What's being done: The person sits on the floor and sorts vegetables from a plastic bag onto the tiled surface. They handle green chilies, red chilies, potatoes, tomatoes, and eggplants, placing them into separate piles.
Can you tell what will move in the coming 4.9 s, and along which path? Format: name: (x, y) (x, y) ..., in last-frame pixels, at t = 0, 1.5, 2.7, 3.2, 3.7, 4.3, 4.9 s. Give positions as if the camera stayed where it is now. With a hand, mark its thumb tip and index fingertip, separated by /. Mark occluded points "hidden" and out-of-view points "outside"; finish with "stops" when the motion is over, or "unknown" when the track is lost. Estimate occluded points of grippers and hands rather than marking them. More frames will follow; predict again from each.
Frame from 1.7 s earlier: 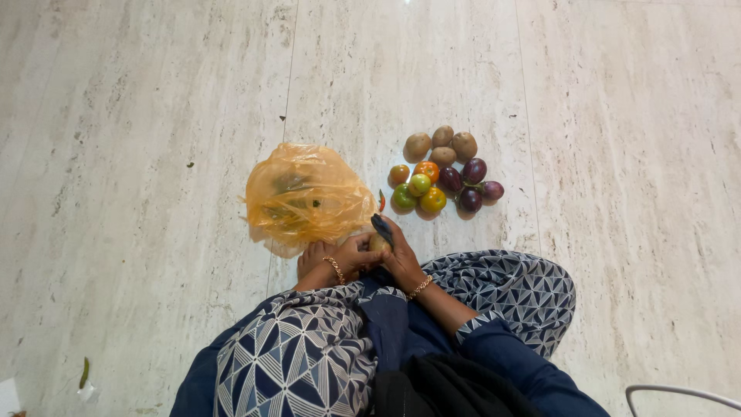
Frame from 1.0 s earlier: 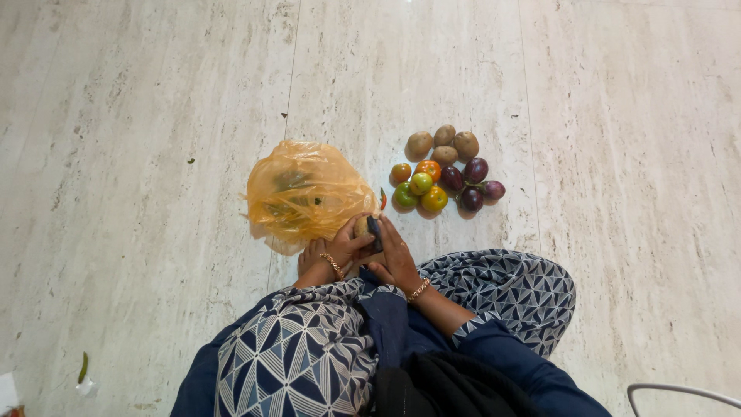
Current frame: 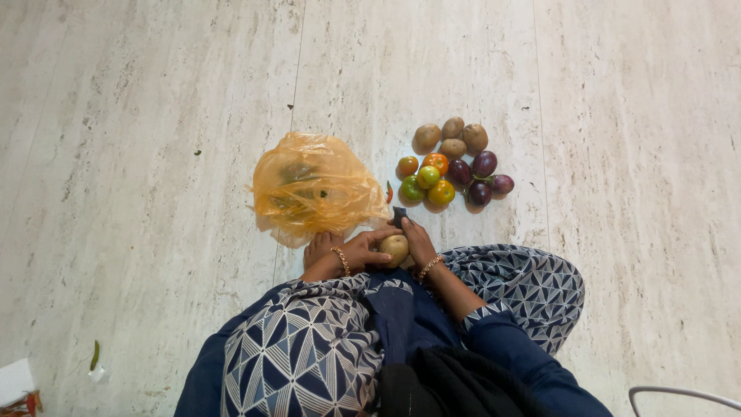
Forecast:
light brown potato: (393, 249) (383, 241) (379, 235) (382, 236) (387, 228) (387, 231) (384, 234)
small dark blue handheld tool: (398, 217) hidden (394, 242) stops
left hand: (391, 260)/(404, 232) (385, 233)/(377, 227) (384, 232)/(374, 224) (388, 233)/(375, 227) (384, 230)/(382, 216) (382, 227)/(379, 221) (386, 233)/(377, 225)
right hand: (405, 219)/(391, 223) (373, 265)/(386, 211) (372, 260)/(386, 214) (372, 258)/(386, 213) (377, 248)/(393, 210) (377, 252)/(392, 213) (377, 256)/(388, 215)

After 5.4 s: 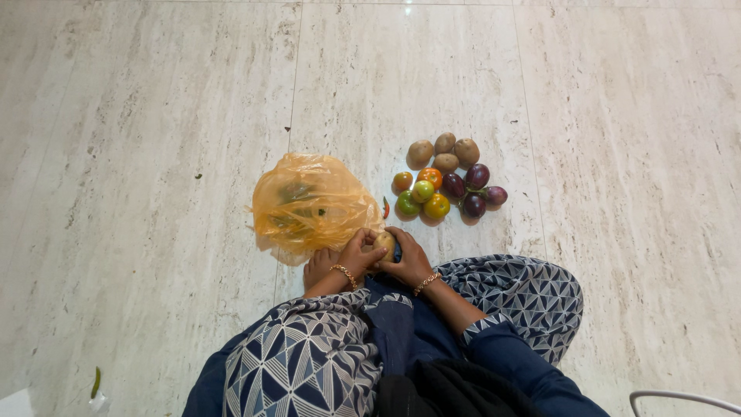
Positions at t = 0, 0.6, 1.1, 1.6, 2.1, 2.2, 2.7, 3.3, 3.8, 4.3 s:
light brown potato: (383, 247) (387, 241) (381, 250) (382, 247) (377, 253) (376, 255) (381, 250) (384, 247) (396, 211) (438, 117)
orange plastic bag: (314, 208) (314, 208) (314, 208) (314, 208) (314, 208) (314, 208) (314, 208) (314, 208) (314, 208) (334, 215)
small dark blue handheld tool: (397, 251) (401, 246) (394, 253) (396, 250) (392, 254) (392, 257) (394, 252) (396, 251) (413, 216) (447, 113)
left hand: (385, 249)/(377, 238) (383, 250)/(382, 227) (376, 238)/(383, 233) (370, 237)/(381, 226) (371, 240)/(380, 233) (372, 243)/(380, 234) (372, 253)/(383, 231) (381, 257)/(382, 231) (367, 260)/(358, 252) (313, 211)/(330, 195)
right hand: (377, 265)/(388, 228) (382, 257)/(393, 223) (376, 270)/(382, 229) (379, 267)/(381, 225) (378, 275)/(375, 230) (378, 277)/(373, 232) (379, 269)/(382, 229) (381, 265)/(388, 230) (389, 231)/(401, 186) (434, 134)/(444, 104)

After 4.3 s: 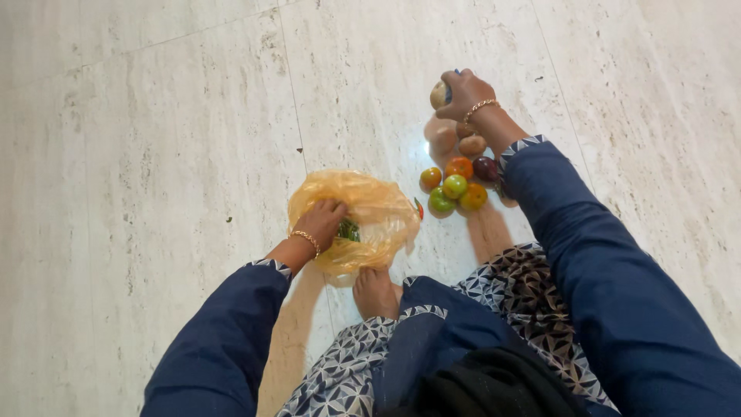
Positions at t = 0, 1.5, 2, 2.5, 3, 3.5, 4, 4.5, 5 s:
light brown potato: (441, 96) (429, 122) stops
orange plastic bag: (353, 224) (335, 219) (335, 219) (335, 219) (335, 219) (335, 214) (319, 203) (325, 209) (321, 201)
small dark blue handheld tool: (449, 90) (432, 219) (417, 240) (411, 240) (400, 261) (443, 223) (432, 220) stops
left hand: (332, 225)/(345, 205) (332, 222)/(331, 217) (384, 278)/(388, 269) (387, 287)/(389, 287) (388, 270)/(388, 275) (384, 255)/(387, 243) (357, 226)/(360, 211) (333, 236)/(327, 211) (315, 204)/(316, 202)
right hand: (440, 116)/(444, 81) (427, 227)/(426, 215) (412, 248)/(408, 238) (410, 247)/(403, 233) (396, 273)/(389, 264) (437, 232)/(440, 227) (429, 225)/(425, 214) stops

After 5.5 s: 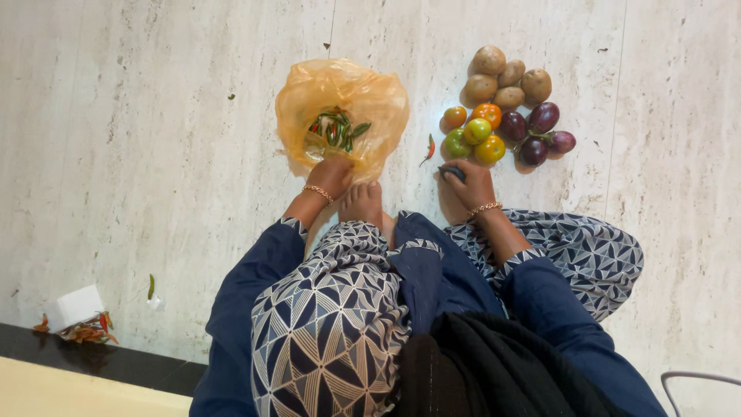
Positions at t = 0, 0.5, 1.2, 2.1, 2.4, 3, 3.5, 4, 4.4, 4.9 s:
small dark blue handheld tool: (452, 171) (452, 171) (450, 171) (437, 188) (434, 193) (437, 198) (436, 190) (442, 188) (458, 183) (443, 187)
curved green chili: hidden hidden (352, 110) (424, 185) (424, 190) (436, 200) (428, 191) (428, 188) (427, 180) (422, 181)
left hand: (348, 169)/(350, 165) (339, 143)/(339, 140) (356, 120)/(356, 122) (429, 199)/(422, 194) (419, 187)/(417, 185) (420, 191)/(418, 192) (421, 190)/(420, 190) (419, 187)/(416, 186) (413, 177)/(412, 178) (414, 184)/(414, 163)
right hand: (446, 174)/(446, 164) (446, 175)/(445, 165) (444, 173)/(443, 167) (425, 190)/(424, 183) (422, 194)/(421, 188) (436, 181)/(428, 189) (427, 194)/(429, 187) (433, 193)/(435, 187) (450, 187)/(452, 182) (440, 192)/(438, 179)

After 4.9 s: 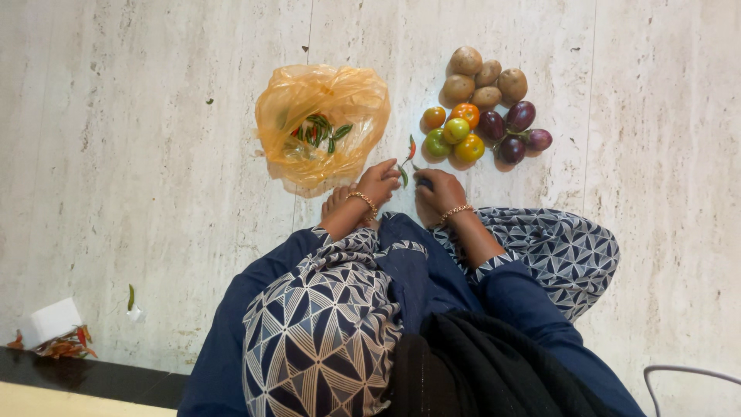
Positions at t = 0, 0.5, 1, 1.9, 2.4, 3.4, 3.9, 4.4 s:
small dark blue handheld tool: (424, 182) (426, 182) (427, 178) (426, 180) (426, 187) (431, 182) (436, 176) (418, 206)
slender green chili: hidden hidden hidden hidden (408, 180) (412, 183) (410, 179) (405, 208)
left hand: (396, 180)/(395, 160) (398, 183)/(397, 160) (359, 146)/(361, 140) (324, 141)/(321, 140) (394, 178)/(394, 175) (404, 184)/(396, 183) (399, 172)/(397, 176) (397, 176)/(397, 176)
right hand: (421, 187)/(419, 175) (421, 187)/(419, 172) (420, 181)/(422, 168) (419, 183)/(420, 172) (424, 175)/(421, 175) (421, 185)/(421, 181) (428, 179)/(429, 176) (414, 214)/(408, 212)

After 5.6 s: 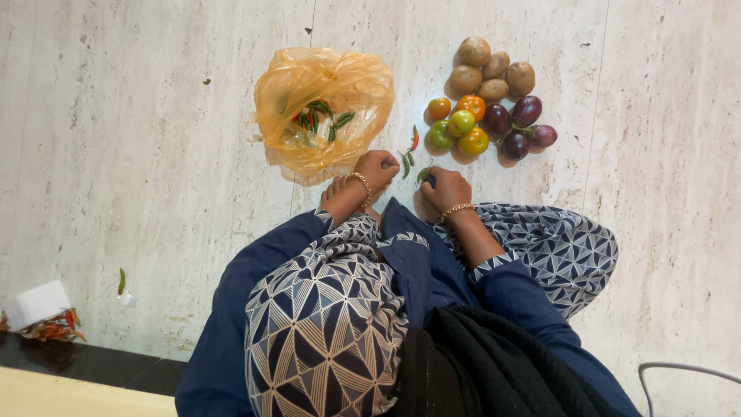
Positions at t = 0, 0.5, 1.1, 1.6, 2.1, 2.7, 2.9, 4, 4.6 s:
small dark blue handheld tool: (428, 180) (428, 178) (428, 178) (429, 175) (422, 182) (428, 168) (436, 165) stops
green chili: hidden hidden hidden (339, 116) (418, 191) (410, 168) (411, 160) (405, 153) (405, 153)
left hand: (397, 168)/(396, 167) (372, 135)/(374, 132) (339, 128)/(332, 124) (333, 122)/(333, 125) (411, 187)/(403, 190) (403, 165)/(401, 173) (398, 157)/(397, 166) (329, 136)/(327, 134) (335, 128)/(329, 125)
right hand: (423, 184)/(423, 174) (420, 182)/(423, 167) (419, 179)/(421, 172) (421, 177)/(423, 168) (427, 169)/(413, 171) (420, 177)/(419, 175) (427, 170)/(427, 168) (428, 168)/(428, 165) (427, 162)/(427, 159)

